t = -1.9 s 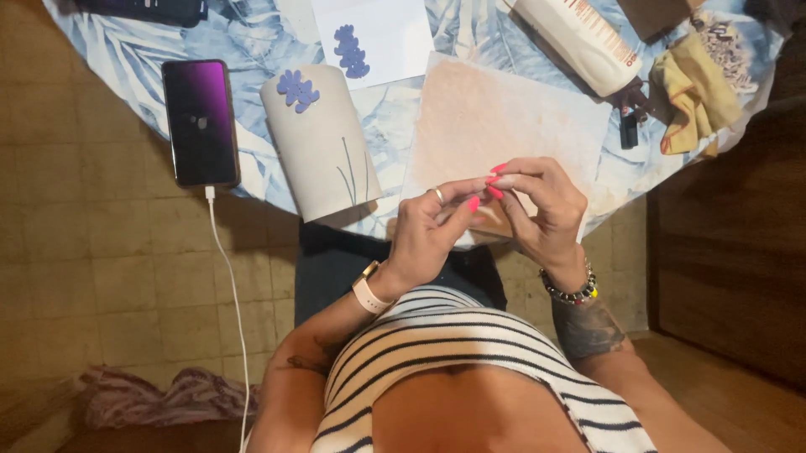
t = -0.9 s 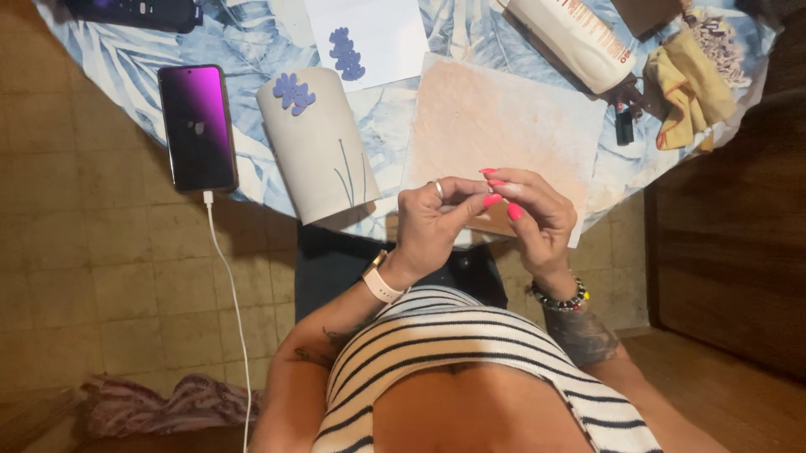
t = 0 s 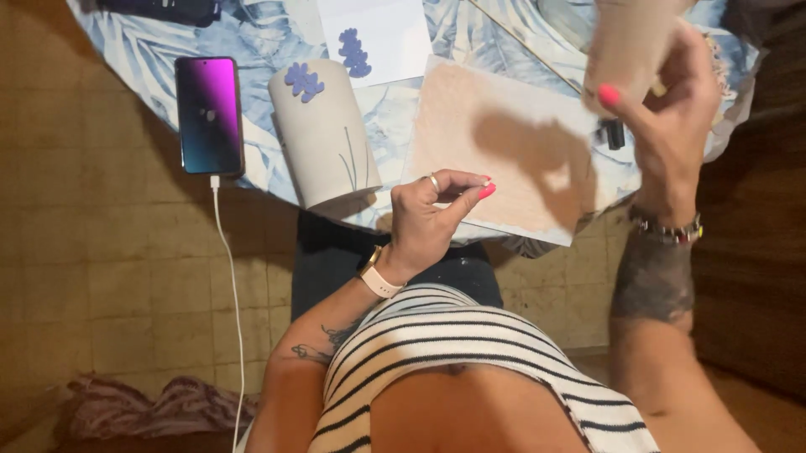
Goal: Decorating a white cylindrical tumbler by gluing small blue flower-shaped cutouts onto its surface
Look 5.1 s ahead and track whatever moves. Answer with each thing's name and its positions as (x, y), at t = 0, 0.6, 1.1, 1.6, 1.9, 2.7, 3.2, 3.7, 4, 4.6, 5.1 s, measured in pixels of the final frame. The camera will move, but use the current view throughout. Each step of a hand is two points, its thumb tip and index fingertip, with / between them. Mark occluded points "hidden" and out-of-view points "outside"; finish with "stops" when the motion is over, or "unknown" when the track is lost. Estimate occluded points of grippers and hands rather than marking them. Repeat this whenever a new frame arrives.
white glue bottle with brown nozzle: (630, 44) (687, 158) (684, 169) (681, 173) (679, 179) (688, 83) (582, 71) stops
tiny blue petal cutout: (487, 184) (497, 188) (501, 195) (497, 194) (495, 193) (496, 200) (480, 208) (484, 218) (487, 223) (486, 214) (485, 212)
left hand: (485, 188)/(482, 181) (492, 191)/(488, 184) (495, 200)/(493, 193) (494, 200)/(491, 194) (492, 199)/(489, 195) (494, 205)/(489, 199) (475, 214)/(471, 212) (481, 223)/(473, 218) (485, 227)/(478, 222) (479, 210)/(484, 216) (473, 207)/(479, 213)
right hand: (602, 86)/(647, 39) (629, 197)/(668, 129) (624, 205)/(651, 143) (621, 206)/(672, 145) (613, 209)/(665, 149) (634, 115)/(695, 61) (557, 128)/(572, 126) (506, 225)/(506, 225) (505, 227)/(502, 229) (501, 212)/(504, 216) (492, 213)/(500, 216)

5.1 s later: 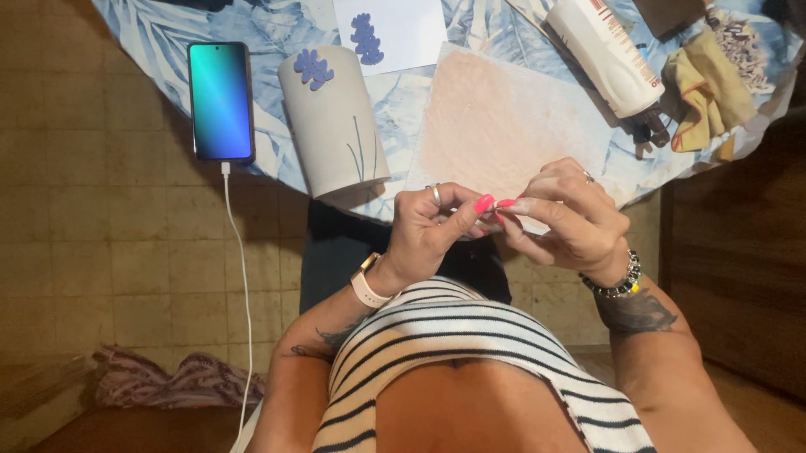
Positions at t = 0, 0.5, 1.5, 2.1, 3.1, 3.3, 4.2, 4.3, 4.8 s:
tiny blue petal cutout: (495, 206) (497, 206) (303, 74) (288, 74) stops
white cylindrical tumbler: (334, 120) (334, 120) (315, 125) stops
left hand: (483, 201)/(489, 207) (481, 202)/(488, 206) (297, 115)/(267, 77) (303, 123)/(271, 80) stops
right hand: (502, 208)/(511, 211) (506, 202)/(514, 205) (311, 74)/(314, 66) (293, 75)/(296, 65) (304, 76)/(302, 62) stops

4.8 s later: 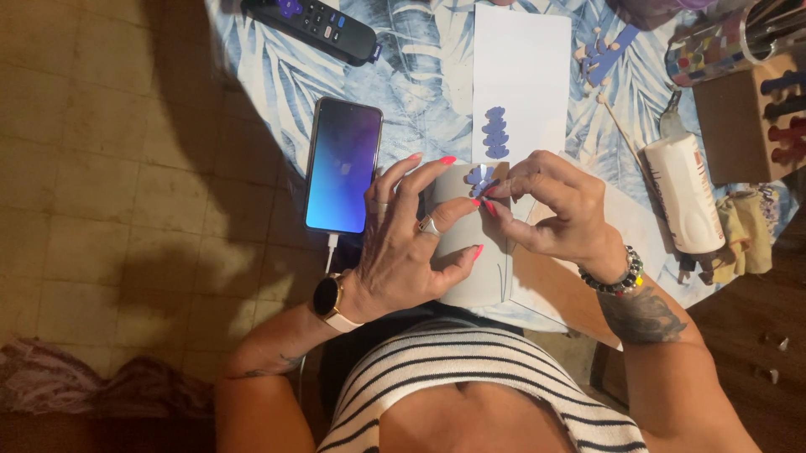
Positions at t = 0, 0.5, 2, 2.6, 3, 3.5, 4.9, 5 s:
right hand: (490, 199)/(496, 192) (491, 199)/(496, 192) (504, 202)/(502, 198) (503, 201)/(503, 199) (503, 203)/(503, 199) (504, 204)/(502, 200) (592, 172)/(585, 190) (643, 150)/(623, 183)

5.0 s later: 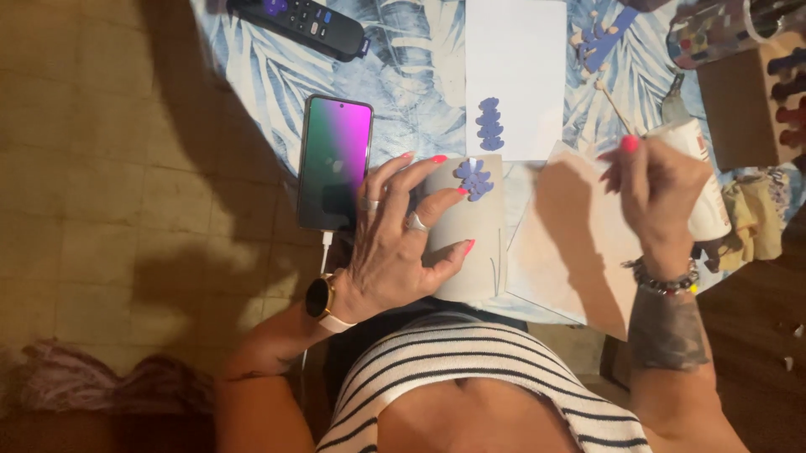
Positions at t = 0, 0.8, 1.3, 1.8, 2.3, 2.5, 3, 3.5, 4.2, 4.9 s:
white cylindrical tumbler: (463, 228) (490, 243) (496, 245) (501, 245) (493, 237) (487, 232) (479, 217) stops
long wooden skewer: (628, 128) (628, 128) (691, 168) outside (731, 256) (744, 286) (710, 270) (704, 265) (700, 261) (693, 254)
left hand: (469, 237)/(458, 192) (483, 247)/(466, 203) (483, 247)/(474, 208) (488, 249)/(478, 209) (486, 244)/(476, 205) (483, 240)/(474, 205) (480, 229)/(475, 195) (481, 229)/(479, 180) (481, 232)/(478, 186) (481, 231)/(478, 188)
right hand: (634, 136)/(615, 171) (630, 130)/(641, 142) (640, 140)/(652, 146) (732, 137)/(731, 140) (604, 200)/(584, 192) (622, 239)/(593, 224) (538, 223)/(537, 214) (541, 218)/(529, 208) (532, 213)/(523, 206) (531, 210)/(523, 205)

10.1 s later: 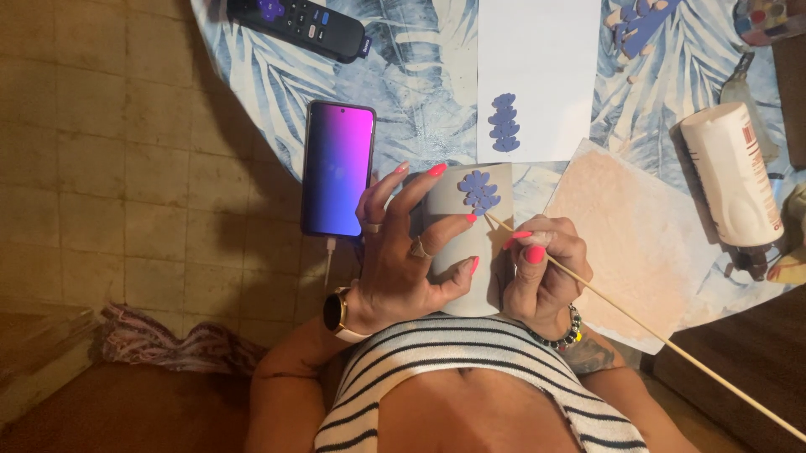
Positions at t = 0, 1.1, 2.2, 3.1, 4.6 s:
long wooden skewer: (654, 333) (632, 331) (644, 333) (636, 332) (642, 331)
right hand: (537, 249)/(527, 243) (520, 243)/(514, 233) (537, 250)/(522, 240) (529, 248)/(520, 237) (531, 247)/(519, 238)

